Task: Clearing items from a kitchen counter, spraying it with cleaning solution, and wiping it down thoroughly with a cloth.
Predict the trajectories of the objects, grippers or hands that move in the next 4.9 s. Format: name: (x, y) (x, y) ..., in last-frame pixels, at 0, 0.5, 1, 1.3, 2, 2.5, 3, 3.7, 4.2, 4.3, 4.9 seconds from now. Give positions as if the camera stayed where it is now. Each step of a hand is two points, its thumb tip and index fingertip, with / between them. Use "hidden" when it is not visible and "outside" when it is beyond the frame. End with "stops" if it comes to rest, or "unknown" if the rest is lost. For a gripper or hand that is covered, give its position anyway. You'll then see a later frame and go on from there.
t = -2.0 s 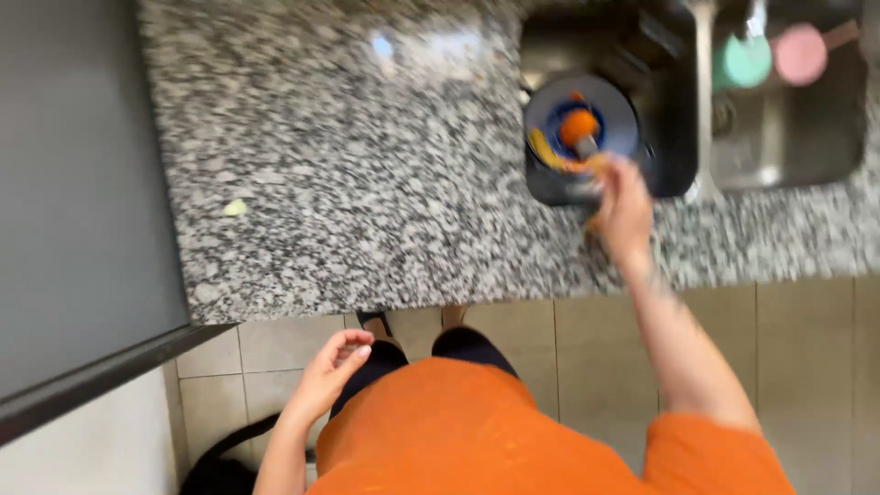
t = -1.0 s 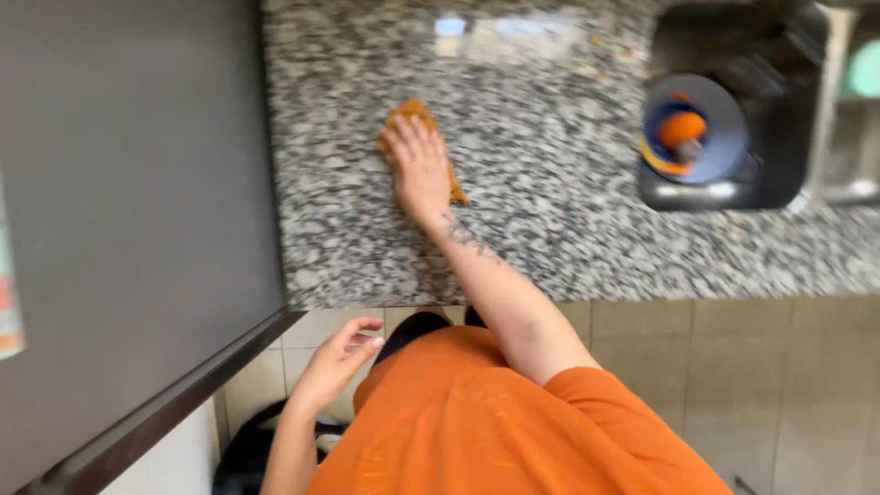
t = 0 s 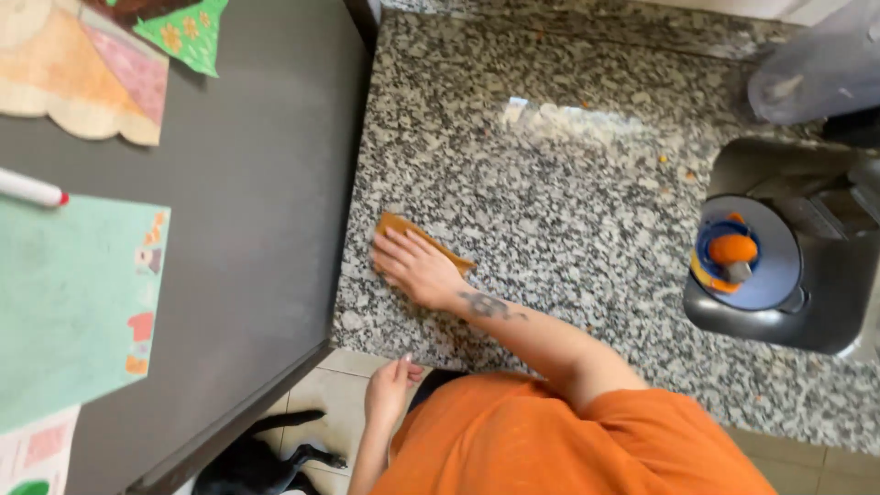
orange cleaning cloth: (417, 243) (571, 163) (640, 273) (441, 220) (548, 56) (697, 167) (503, 254) (649, 80) (684, 94) (681, 91) (751, 262)
right hand: (389, 280)/(374, 252) (541, 157)/(555, 129) (630, 281)/(625, 262) (418, 253)/(399, 226) (511, 51)/(518, 22) (689, 135)/(715, 122) (474, 282)/(462, 248) (621, 62)/(634, 39) (667, 71)/(703, 47) (660, 66)/(697, 45) (725, 242)/(725, 231)

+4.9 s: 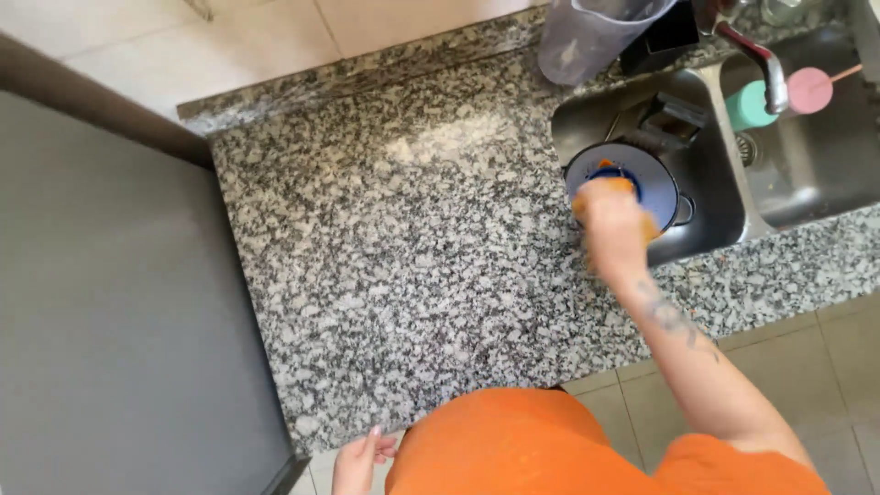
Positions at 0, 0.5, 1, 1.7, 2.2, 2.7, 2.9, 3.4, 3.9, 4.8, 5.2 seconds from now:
orange cleaning cloth: (612, 220) (347, 292) (532, 276) (604, 284) (649, 284) (879, 210) (791, 237) outside outside (789, 134) (806, 132)
chrome faucet: (759, 58) (759, 58) (759, 58) (759, 58) (759, 58) (759, 58) (759, 58) (803, 45) (826, 43) (839, 25) (847, 44)
left hand: (377, 424)/(393, 439) (366, 460)/(382, 465) (391, 471)/(403, 475) (567, 460)/(566, 454) (749, 457)/(738, 445) (839, 326)/(832, 319) (866, 219)/(865, 203) outside outside (877, 52)/outside (864, 112)/(841, 112)
right hand: (584, 212)/(579, 202) (343, 325)/(310, 323) (508, 263)/(500, 243) (603, 306)/(602, 280) (681, 305)/(666, 297) outside/(869, 196) (825, 236)/(812, 223) outside outside (848, 84)/(834, 73) outside/(877, 83)

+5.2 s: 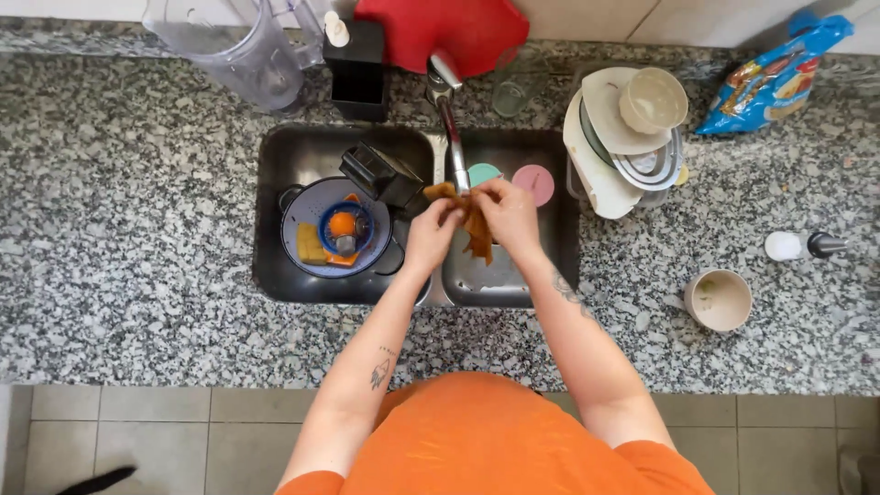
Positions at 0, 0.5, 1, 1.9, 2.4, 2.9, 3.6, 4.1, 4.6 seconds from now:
orange cleaning cloth: (470, 220) (473, 237) (487, 226) (499, 243) (499, 243) (482, 254) (481, 213) (438, 197) (484, 222)
right hand: (479, 195)/(475, 188) (487, 209)/(491, 206) (486, 227)/(486, 215) outside outside (487, 243)/(484, 240) (492, 194)/(492, 192) (436, 175)/(438, 168) (492, 181)/(486, 197)

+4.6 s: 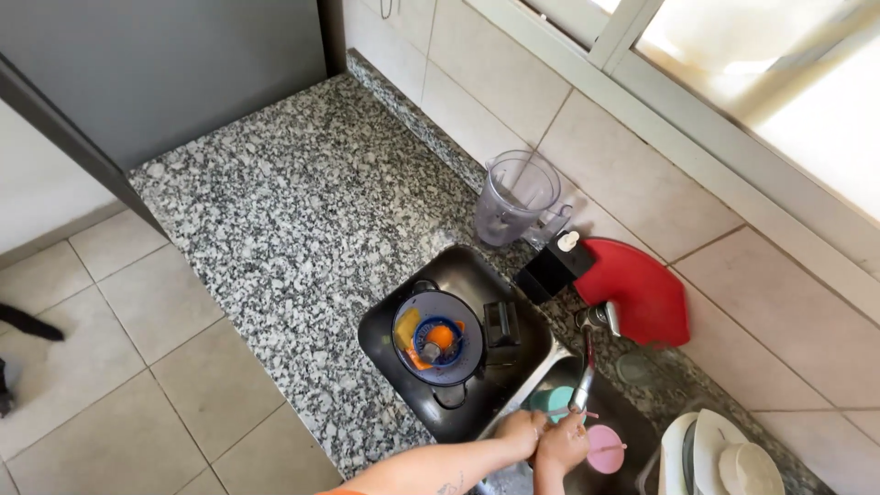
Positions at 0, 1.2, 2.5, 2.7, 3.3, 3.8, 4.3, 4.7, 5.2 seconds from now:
orange cleaning cloth: (545, 435) (549, 398) (547, 414) (543, 406) (539, 428) (572, 427) (566, 452) (535, 447) (559, 440)
left hand: (541, 414)/(542, 435) (533, 373)/(552, 382) (575, 417)/(569, 401) (565, 415)/(566, 399) (561, 394)/(555, 392) (554, 425)/(545, 412) (563, 405)/(560, 400) (565, 456)/(565, 426) (561, 434)/(568, 429)
right hand: (580, 411)/(562, 417) (571, 387)/(565, 379) (519, 432)/(531, 403) (524, 429)/(531, 417) (544, 430)/(552, 429) (601, 434)/(612, 433) (590, 440)/(606, 435) (570, 442)/(576, 432) (566, 454)/(588, 433)

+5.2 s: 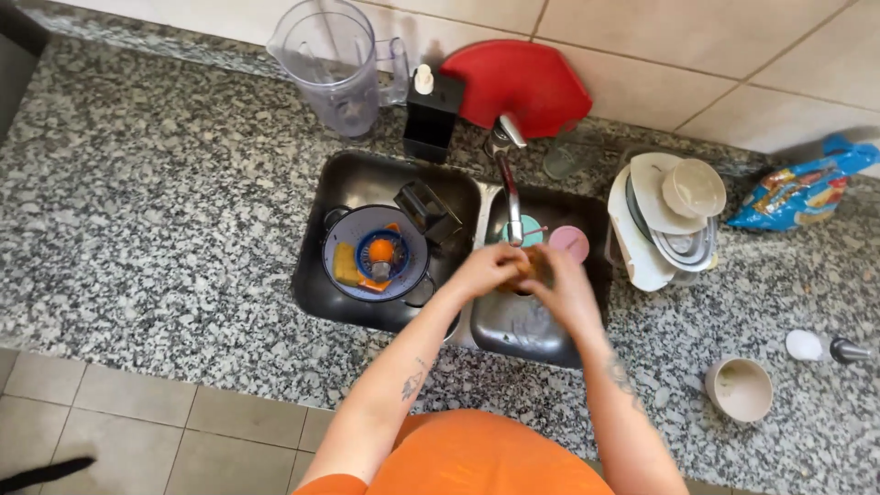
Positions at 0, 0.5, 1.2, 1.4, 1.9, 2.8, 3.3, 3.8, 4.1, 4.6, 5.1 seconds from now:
orange cleaning cloth: (525, 269) (540, 263) (550, 267) (541, 270) (559, 261) (539, 278) (544, 295) (531, 317) (537, 293) (548, 299) (542, 320)
left hand: (521, 266)/(525, 258) (491, 261)/(505, 248) (520, 273)/(519, 259) (509, 251)/(507, 246) (508, 269)/(514, 251) (496, 272)/(511, 272) (509, 181)/(527, 165) (540, 285)/(530, 286) (535, 297)/(529, 294) (538, 330)/(534, 321) (538, 350)/(534, 333)
right hand: (530, 282)/(541, 253) (615, 232)/(602, 240) (593, 252)/(580, 234) (582, 258)/(596, 243) (579, 267)/(614, 251) (520, 271)/(518, 272) (525, 314)/(538, 307) (506, 328)/(521, 320) (543, 296)/(534, 268) (550, 273)/(543, 273) (547, 294)/(536, 297)

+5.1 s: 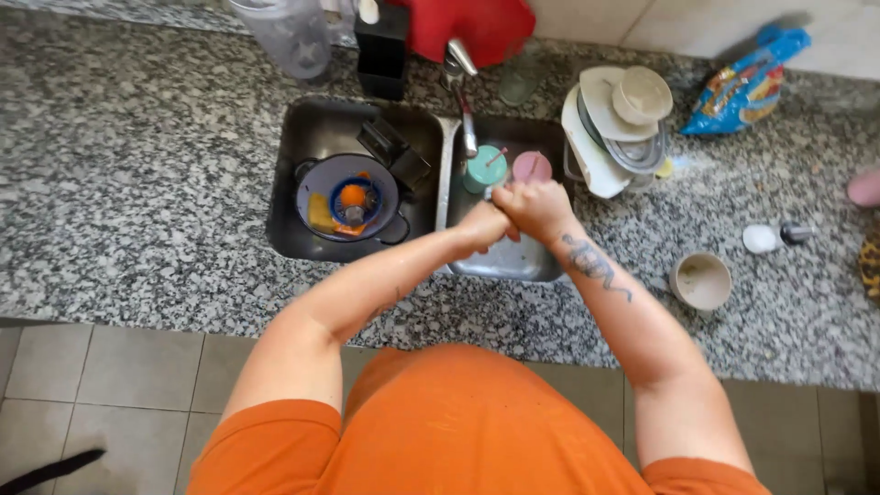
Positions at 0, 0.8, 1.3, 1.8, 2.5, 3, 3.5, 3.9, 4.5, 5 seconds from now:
orange cleaning cloth: (509, 223) (313, 289) (205, 366) (147, 425) outside outside (85, 462) (163, 418) (26, 388) outside
white cabinet door: hidden hidden (182, 311) (132, 319) (77, 378) (75, 402) (107, 377) (151, 321) stops
clear spray bottle with white trigger: hidden hidden hidden hidden hidden (194, 285) (120, 407) (69, 406) (6, 341) outside
left hand: (511, 259)/(506, 245) (301, 284)/(294, 274) (203, 351)/(173, 345) (148, 406)/(136, 384) outside outside (59, 475)/(38, 472) (169, 390)/(148, 361) outside/(21, 364) outside
right hand: (507, 187)/(497, 192) (462, 297)/(446, 262) (432, 334)/(426, 315) (180, 477)/(178, 464) (205, 313)/(205, 305) (185, 289)/(204, 278) (132, 387)/(142, 362) (31, 350)/(58, 328) outside outside

